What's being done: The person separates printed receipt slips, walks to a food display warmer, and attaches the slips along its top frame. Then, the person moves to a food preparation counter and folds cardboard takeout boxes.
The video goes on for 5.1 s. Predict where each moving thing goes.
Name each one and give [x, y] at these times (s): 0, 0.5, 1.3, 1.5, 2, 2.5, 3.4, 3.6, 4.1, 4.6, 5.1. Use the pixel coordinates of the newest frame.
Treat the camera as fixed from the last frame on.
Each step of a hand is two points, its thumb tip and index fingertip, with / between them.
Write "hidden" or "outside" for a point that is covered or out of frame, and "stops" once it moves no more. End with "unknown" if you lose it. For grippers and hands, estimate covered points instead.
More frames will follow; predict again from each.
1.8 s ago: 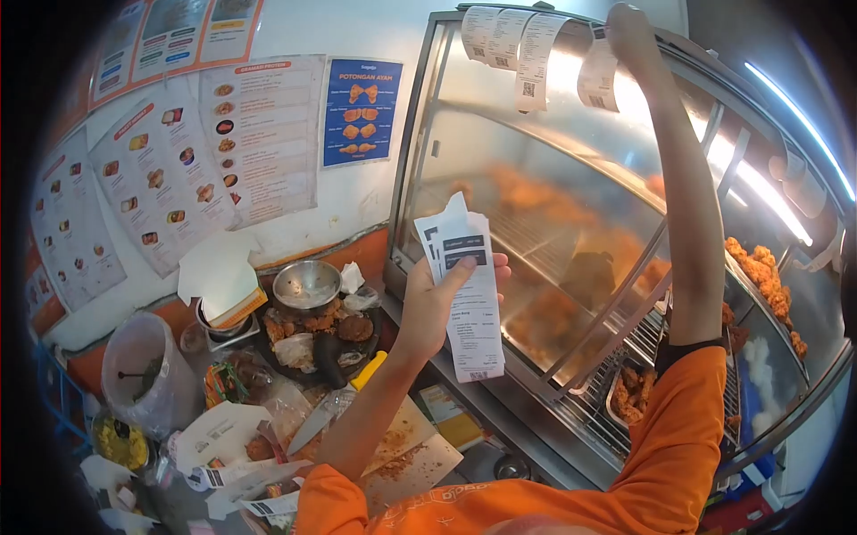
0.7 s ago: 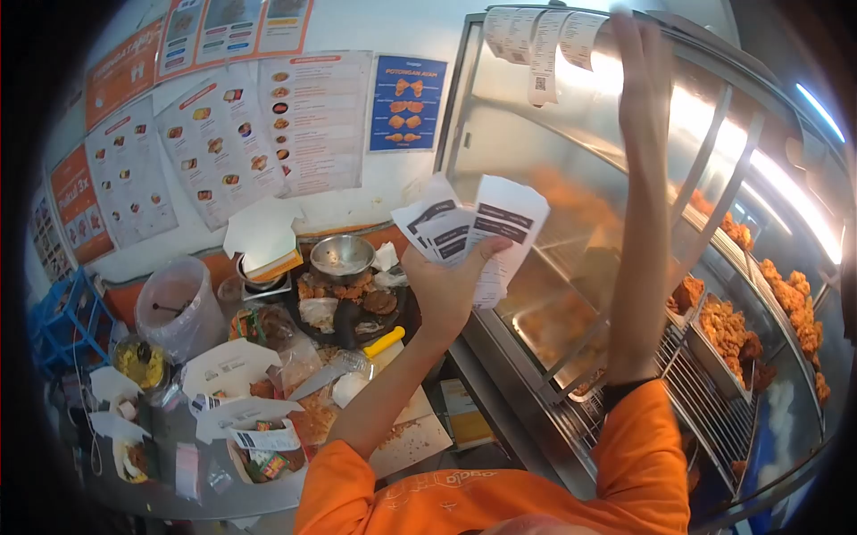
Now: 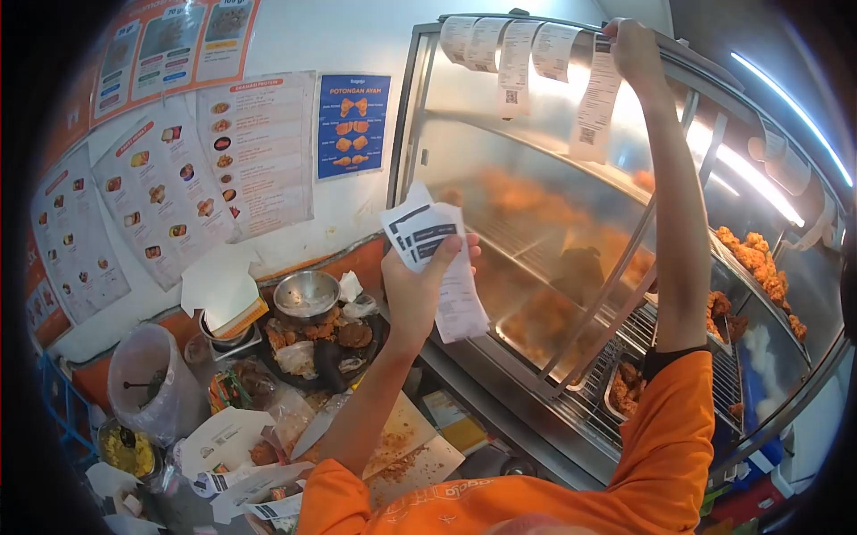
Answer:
bunch of printed receipt slips: [439, 263] [466, 261] [501, 300] [505, 293] [508, 280] [516, 265] [483, 243] [496, 135] [560, 158] [542, 159] [581, 126]
long printed receipt slip: [596, 100] [586, 84] [602, 81] stops
printed receipt slip: hidden hidden [628, 104] [641, 100] [619, 106] [615, 90] [637, 108] [640, 105] [653, 92] [657, 77] [647, 129]
left hand: [457, 236]/[452, 223] [497, 260]/[479, 246] [499, 260]/[506, 239] [512, 271]/[504, 234] [517, 260]/[503, 224] [523, 247]/[518, 221] [486, 218]/[484, 195] [492, 96]/[500, 74] [646, 121]/[615, 73] [633, 114]/[612, 70] [597, 141]/[574, 107]
right hand: [615, 36]/[606, 25] [595, 49]/[603, 39] [649, 43]/[641, 29] [650, 47]/[645, 47] [648, 49]/[649, 48] [640, 48]/[649, 40] [647, 88]/[661, 46] [645, 86]/[670, 40] [652, 89]/[673, 47] [680, 70]/[679, 55] [624, 45]/[615, 36]

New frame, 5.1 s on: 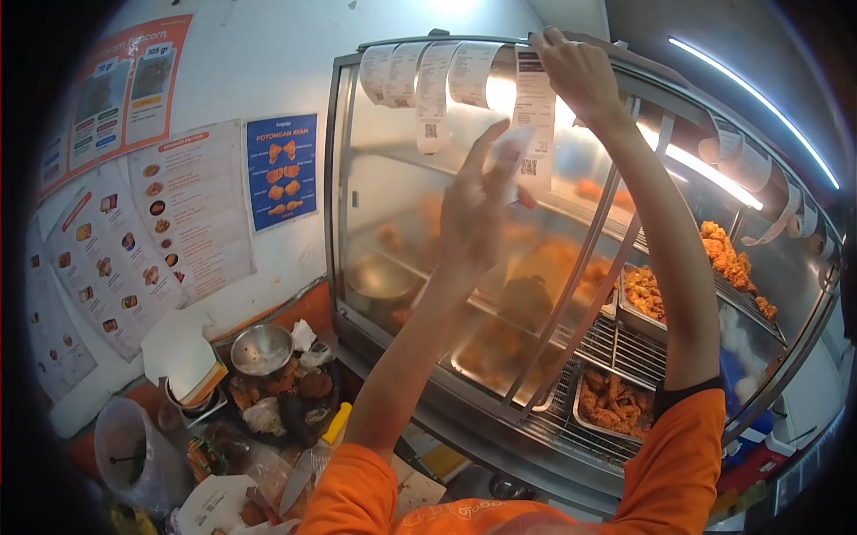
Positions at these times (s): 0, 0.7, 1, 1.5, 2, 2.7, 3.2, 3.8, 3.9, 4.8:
bunch of printed receipt slips: [509, 158] [427, 286] [427, 261] [448, 300] [453, 304] [645, 125] [637, 139] [636, 143] [628, 134] [621, 120]
printed receipt slip: [583, 150] [552, 275] [532, 333] hidden hidden [650, 177] hidden hidden hidden hidden
printed receipt slip: hidden hidden [484, 266] [578, 101] [576, 117] [594, 98] stops
left hand: [526, 175]/[500, 135] [467, 270]/[425, 209] [483, 278]/[448, 216] [481, 274]/[451, 226] [482, 278]/[457, 230] [592, 277]/[540, 185] [433, 359]/[400, 307] [370, 385]/[348, 379] [372, 382]/[353, 377] [476, 393]/[470, 382]
right hand: [555, 54]/[545, 45] [575, 69]/[577, 63] [535, 215]/[534, 213] [595, 60]/[594, 62] [593, 55]/[598, 54] [672, 88]/[675, 74] [648, 92]/[644, 74] [655, 102]/[643, 71] [657, 107]/[642, 75] [645, 77]/[646, 74]

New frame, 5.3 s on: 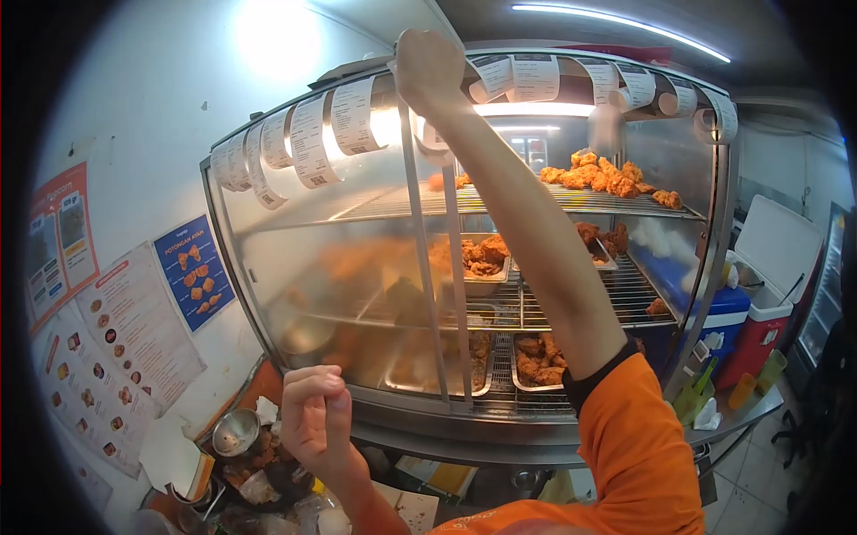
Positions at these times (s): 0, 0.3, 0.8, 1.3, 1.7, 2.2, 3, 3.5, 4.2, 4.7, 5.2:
bunch of printed receipt slips: [428, 131] [423, 138] [389, 139] [386, 132] [386, 119] [386, 119] hidden hidden hidden hidden hidden
printed receipt slip: hidden [462, 102] [462, 101] [470, 106] [444, 208] [454, 387] hidden hidden hidden hidden hidden
left hand: [345, 389]/[336, 384] [391, 377]/[387, 372] [394, 381]/[390, 377] unknown
right hand: [403, 59]/[406, 58] [397, 65]/[397, 63] [381, 82]/[380, 78] [375, 80]/[380, 76] [389, 67]/[406, 93] [469, 397]/[446, 367] [512, 444]/[494, 455] outside outside unknown

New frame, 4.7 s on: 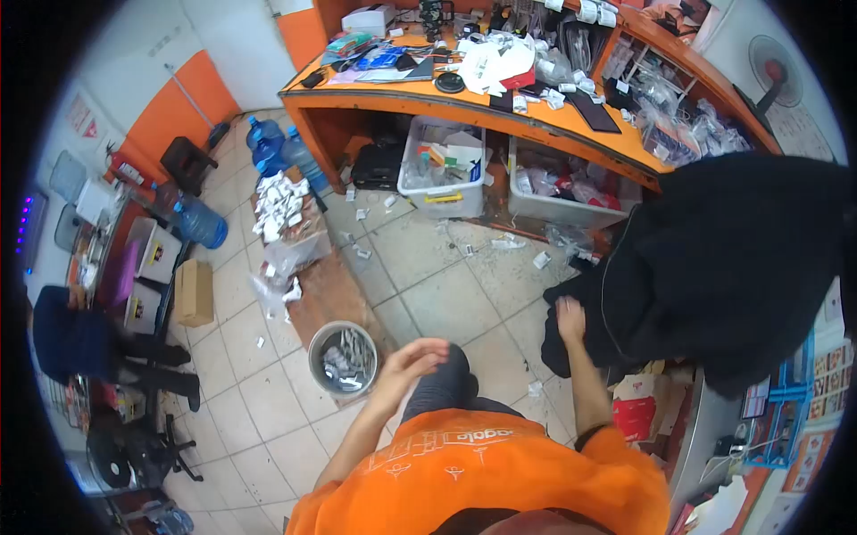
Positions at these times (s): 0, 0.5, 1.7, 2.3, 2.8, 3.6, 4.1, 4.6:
wad of scrap receipts: hidden [523, 109] [588, 70] [569, 75] [561, 61] [474, 88] [386, 126] hidden
curled order receipt: hidden hidden [506, 58] [544, 71] [544, 66] hidden hidden hidden
left hand: [434, 358]/[443, 346] [430, 141]/[434, 140] [511, 57]/[505, 59] [555, 76]/[539, 68] [549, 85]/[512, 64] [457, 85]/[466, 84] [366, 145]/[365, 133] [354, 199]/[357, 206]
right hand: [556, 308]/[560, 304] [520, 106]/[525, 98] [583, 64]/[580, 67] [556, 64]/[555, 73] [548, 59]/[547, 53] [473, 84]/[480, 88] [373, 128]/[379, 131] [315, 201]/[307, 200]

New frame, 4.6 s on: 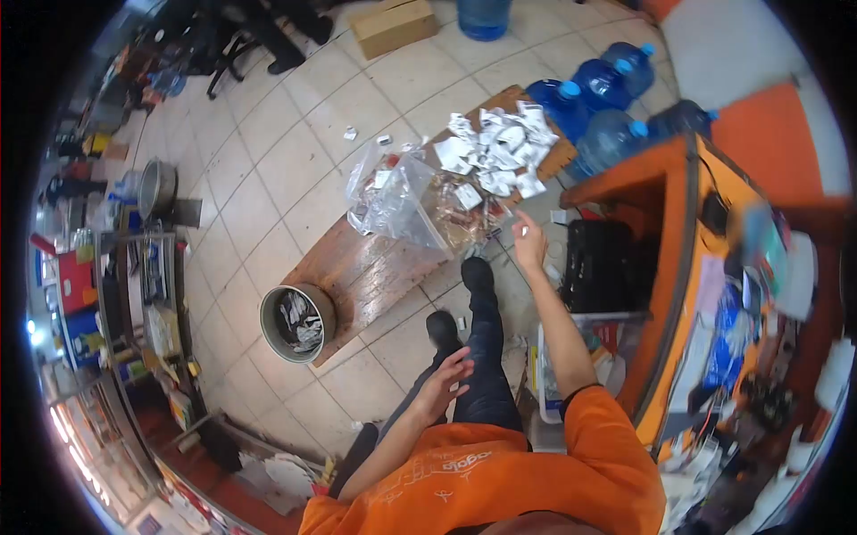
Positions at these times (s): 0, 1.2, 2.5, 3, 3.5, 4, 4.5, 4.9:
left hand: [462, 366]/[468, 351] [404, 262]/[412, 255] [399, 387]/[399, 372] [398, 441]/[405, 435] [273, 475]/[277, 457] [267, 450]/[270, 449] [206, 458]/[207, 457] [193, 453]/[195, 450]
right hand: [516, 228]/[517, 213] [430, 262]/[431, 247] [664, 320]/[689, 296] [323, 424]/[323, 417] [290, 451]/[300, 443] [176, 365]/[172, 352] [171, 410]/[173, 405] [161, 398]/[165, 398]

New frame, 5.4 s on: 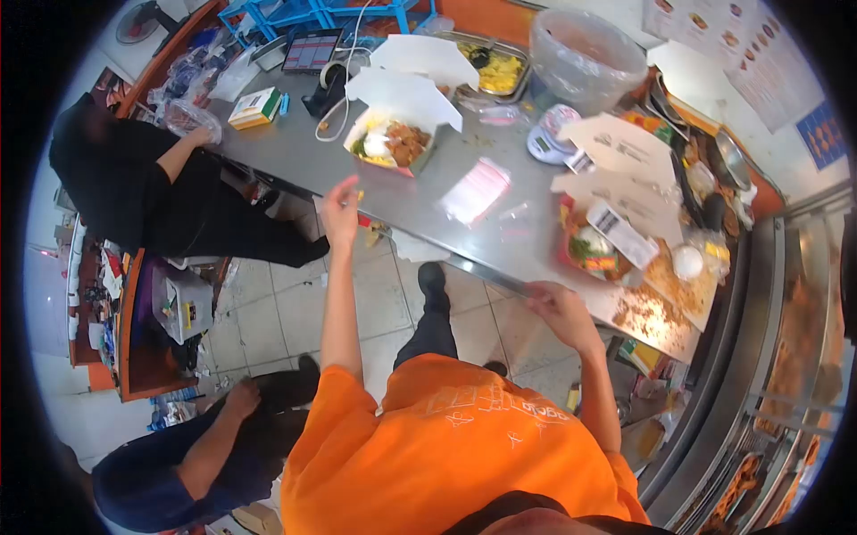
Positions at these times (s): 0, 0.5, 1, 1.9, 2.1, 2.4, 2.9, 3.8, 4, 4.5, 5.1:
red takeout box with rice and chicken: hidden [394, 133] [392, 133] [392, 133] [392, 133] [392, 133] [364, 137] [258, 143] [262, 139] [273, 128] [275, 106]
open takeout box with rice meal: [392, 138] [392, 138] [392, 138] [392, 138] [392, 138] [392, 138] [408, 109] [260, 100] [264, 98] [265, 75] [265, 75]
small curled order slip: hidden [419, 92] [410, 77] [398, 38] [400, 36] [424, 42] [228, 70] [228, 70] [228, 70] [228, 70] hidden
black tape dispenser: [327, 91] [327, 91] [327, 91] [327, 91] [327, 91] [327, 91] [327, 91] [327, 91] [327, 91] [321, 72] [328, 60]
pack of small plastic bags: [475, 191] [475, 191] [475, 191] [475, 191] [475, 191] [475, 191] [475, 191] [475, 191] [475, 191] [475, 191] [459, 168]
left hand: [357, 194]/[355, 181] [338, 135]/[349, 123] [398, 68]/[393, 77] [392, 32]/[396, 16] [386, 27]/[384, 9] [348, 101]/[346, 107] [326, 158]/[327, 163] [238, 162]/[242, 168] [241, 155]/[245, 161] [250, 144]/[257, 153] [387, 174]/[401, 161]
right hand: [533, 301]/[533, 284] [450, 155]/[449, 152] [506, 101]/[516, 98] [424, 86]/[427, 83] [430, 75]/[435, 72] [436, 70]/[444, 73] [458, 114]/[460, 113] [296, 89]/[299, 92] [293, 99]/[302, 100] [325, 93]/[324, 66] [452, 188]/[486, 178]

